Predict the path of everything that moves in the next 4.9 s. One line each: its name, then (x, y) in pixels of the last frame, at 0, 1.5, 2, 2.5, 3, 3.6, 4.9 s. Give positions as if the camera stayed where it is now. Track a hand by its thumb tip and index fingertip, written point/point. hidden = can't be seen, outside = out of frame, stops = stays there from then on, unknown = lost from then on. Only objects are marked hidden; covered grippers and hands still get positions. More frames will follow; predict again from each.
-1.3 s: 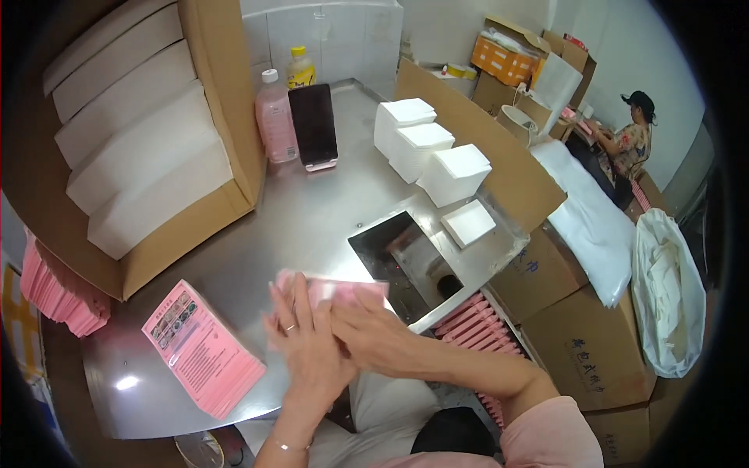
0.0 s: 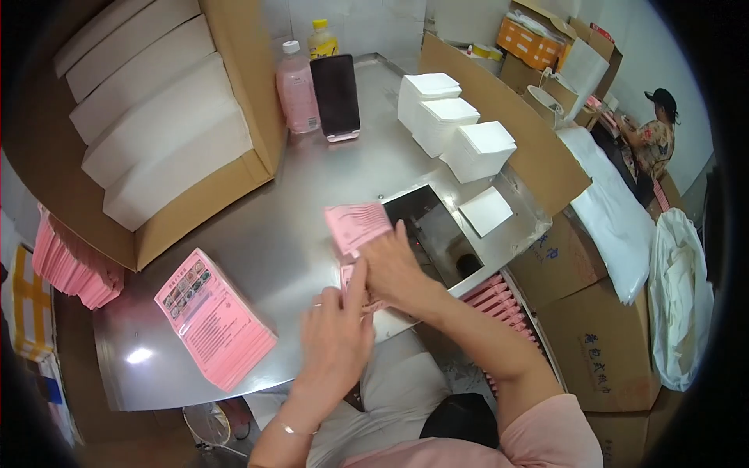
pink printed sleeve: (213, 317) (228, 289) (386, 300) (339, 283) (346, 283) (348, 288) (447, 243)
stack of white tissues: (480, 152) (480, 152) (480, 152) (480, 152) (476, 180) stops
folded white tissue: hidden (477, 138) (387, 263) (333, 273) (334, 282) hidden hidden
left hand: (363, 325)/(355, 276) (227, 320)/(226, 318) (380, 333)/(365, 299) (357, 323)/(340, 284) (364, 315)/(341, 289) (369, 308)/(346, 296) (205, 331)/(200, 321)
right hand: (366, 271)/(368, 256) (469, 153)/(470, 148) (416, 276)/(401, 254) (437, 210)/(439, 185) (467, 193)/(477, 173) (477, 187)/(475, 178) (475, 183)/(478, 182)

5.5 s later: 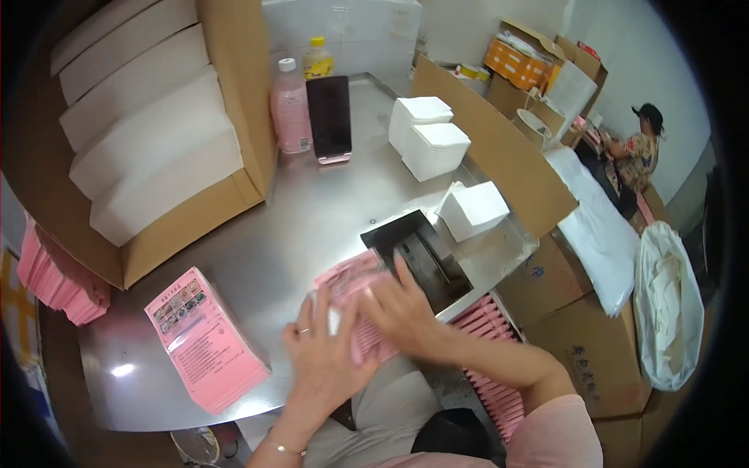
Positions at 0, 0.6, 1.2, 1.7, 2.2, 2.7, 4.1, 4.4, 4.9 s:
pink printed sleeve: (357, 302) (338, 305) (360, 319) (404, 261) (435, 263) hidden hidden hidden hidden
pink printed sleeve: (205, 339) (205, 339) (205, 339) (205, 339) (207, 335) (361, 302) (393, 277) (424, 262) (424, 262)
pink printed sleeve: hidden hidden hidden hidden hidden (210, 336) (210, 336) (210, 336) (377, 312)
folded white tissue: hidden (475, 196) (408, 248) hidden hidden hidden hidden hidden hidden
folded white tissue: hidden hidden hidden hidden (478, 194) (369, 310) hidden hidden hidden
left hand: (372, 352)/(340, 302) (360, 331)/(339, 299) (352, 346)/(339, 315) (334, 366)/(329, 329) (195, 347)/(193, 335) (369, 353)/(354, 300) (345, 354)/(348, 307) (230, 366)/(226, 363) (365, 352)/(369, 332)
right hand: (367, 329)/(352, 307) (461, 214)/(464, 213) (433, 275)/(421, 249) (402, 276)/(400, 269) (463, 218)/(467, 214) (373, 342)/(356, 317) (395, 280)/(391, 272) (441, 243)/(443, 228) (457, 240)/(452, 218)

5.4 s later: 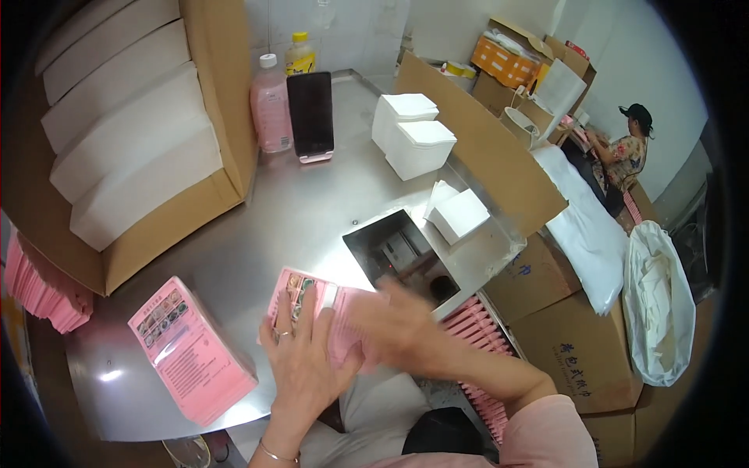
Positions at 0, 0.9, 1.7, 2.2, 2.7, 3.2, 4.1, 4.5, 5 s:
pink printed sleeve: (322, 316) (340, 323) (386, 272) (422, 272) hidden hidden hidden hidden hidden
pink printed sleeve: (191, 350) (191, 350) (191, 350) (199, 329) (348, 288) (323, 311) (381, 267) (418, 267) hidden
folded white tissue: hidden hidden hidden hidden hidden hidden hidden (460, 211) (473, 176)
left hand: (348, 341)/(321, 300) (358, 350)/(332, 321) (302, 385)/(308, 366) (214, 355)/(208, 346) (362, 345)/(330, 295) (348, 337)/(320, 307) (334, 370)/(328, 333) (180, 350)/(170, 339) (180, 357)/(174, 354)
right hand: (368, 315)/(361, 297) (462, 226)/(458, 213) (403, 282)/(399, 273) (456, 220)/(455, 212) (334, 314)/(324, 297) (450, 228)/(453, 221) (381, 276)/(381, 269) (448, 234)/(452, 223) (485, 205)/(481, 192)

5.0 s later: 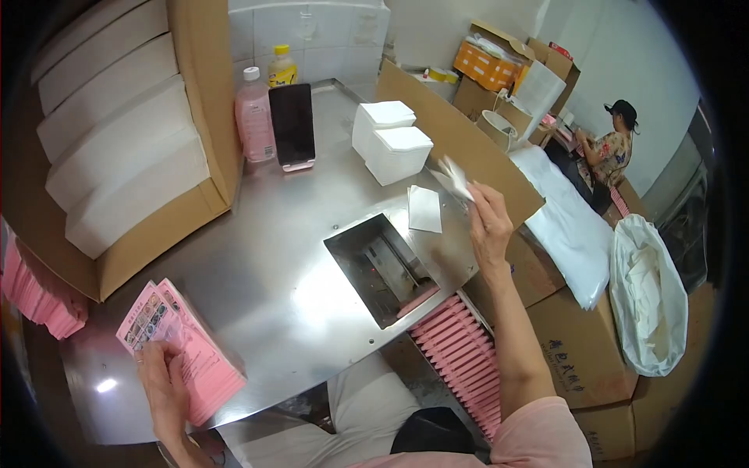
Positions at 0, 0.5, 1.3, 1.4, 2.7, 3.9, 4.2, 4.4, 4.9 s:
pink printed sleeve: (177, 351) (176, 350) (179, 350) (179, 351) (152, 337) (305, 307) (309, 305) (304, 302) (299, 306)
stack of white tissues: (398, 154) (398, 154) (398, 154) (398, 154) (398, 154) (398, 154) (401, 164) (418, 193) (440, 210)
stack of white tissues: (380, 123) (380, 123) (380, 123) (380, 123) (380, 123) (380, 123) (379, 141) (396, 167) (426, 171)
folded white tissue: (425, 208) (416, 229) (395, 135) (395, 134) hidden hidden hidden hidden hidden
folded white tissue: hidden hidden hidden hidden (455, 212) (296, 307) (305, 316) (299, 318) hidden
left hand: (174, 357)/(168, 354) (176, 357)/(170, 354) (182, 365)/(176, 361) (183, 365)/(177, 361) (166, 350)/(162, 350) (332, 344)/(308, 316) (338, 344)/(315, 315) (333, 342)/(308, 312) (322, 333)/(290, 316)
right hand: (467, 206)/(462, 194) (414, 251)/(415, 241) (394, 145)/(401, 143) (395, 145)/(401, 145) (444, 216)/(448, 208) (396, 106)/(391, 102) (366, 114)/(384, 122) (386, 137)/(402, 146) (434, 191)/(438, 179)

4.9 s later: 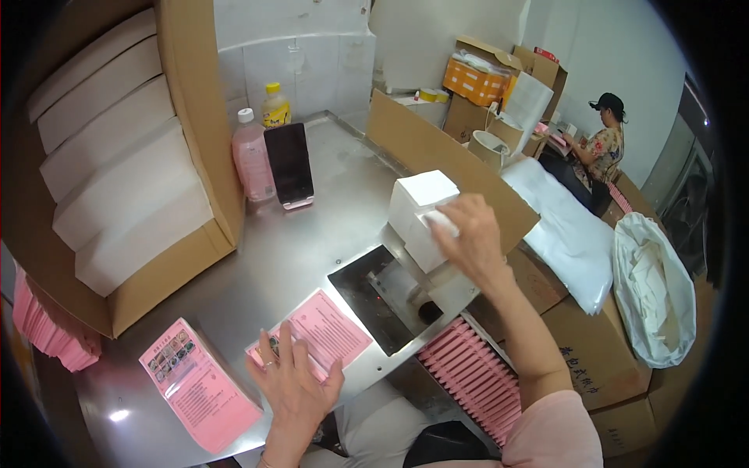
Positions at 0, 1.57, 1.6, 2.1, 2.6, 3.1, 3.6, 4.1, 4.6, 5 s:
pink printed sleeve: (310, 340) (397, 300) (397, 300) (397, 300) hidden hidden hidden hidden hidden hidden
pink printed sleeve: (199, 384) (199, 384) (197, 382) (355, 346) (313, 348) (323, 340) (331, 343) (398, 312) (398, 312) hidden
pink printed sleeve: hidden hidden hidden (202, 383) (202, 383) (202, 383) (202, 383) (202, 383) (273, 357) (344, 331)
folded white tissue: hidden hidden hidden (423, 240) (327, 332) hidden hidden hidden hidden hidden
folded white tissue: hidden hidden hidden hidden hidden hidden hidden hidden (446, 226) (333, 350)
left hand: (333, 363)/(301, 349) (211, 408)/(201, 402) (201, 403)/(189, 393) (349, 383)/(349, 351) (345, 377)/(318, 344) (351, 372)/(313, 349) (353, 380)/(329, 331) (232, 413)/(230, 409) (280, 381)/(278, 367) (371, 379)/(336, 332)
right hand: (433, 219)/(436, 207) (412, 262)/(412, 253) (421, 255)/(421, 246) (428, 272)/(420, 252) (364, 339)/(351, 324) (441, 245)/(442, 239) (341, 358)/(332, 345) (411, 275)/(412, 259) (446, 246)/(441, 233) (352, 350)/(342, 334)

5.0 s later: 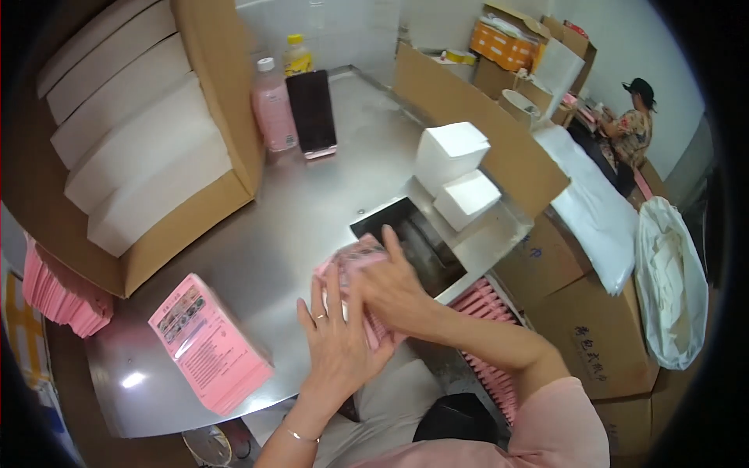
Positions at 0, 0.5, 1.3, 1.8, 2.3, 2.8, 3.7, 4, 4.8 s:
pink printed sleeve: (360, 287) (337, 301) (360, 265) (428, 252) (428, 252) hidden hidden hidden hidden
pink printed sleeve: (209, 344) (209, 344) (209, 344) (214, 340) (345, 295) (329, 291) (360, 319) (355, 321) (427, 251)
folded white tissue: (348, 307) (327, 307) hidden hidden hidden hidden hidden hidden hidden
folded white tissue: hidden hidden hidden (471, 190) (356, 328) (330, 286) hidden hidden hidden
folded white tissue: hidden hidden hidden hidden hidden hidden (361, 293) (361, 316) hidden
left hand: (385, 339)/(353, 286) (359, 327)/(329, 303) (349, 339)/(336, 290) (201, 370)/(193, 351) (362, 349)/(351, 304) (355, 329)/(329, 298) (362, 345)/(352, 323) (353, 352)/(334, 315) (196, 362)/(187, 347)
right hand: (367, 307)/(358, 290) (459, 208)/(461, 201) (368, 279)/(365, 265) (459, 213)/(464, 202) (392, 322)/(376, 305) (435, 247)/(434, 221) (377, 307)/(356, 287) (376, 335)/(355, 322) (452, 221)/(454, 213)

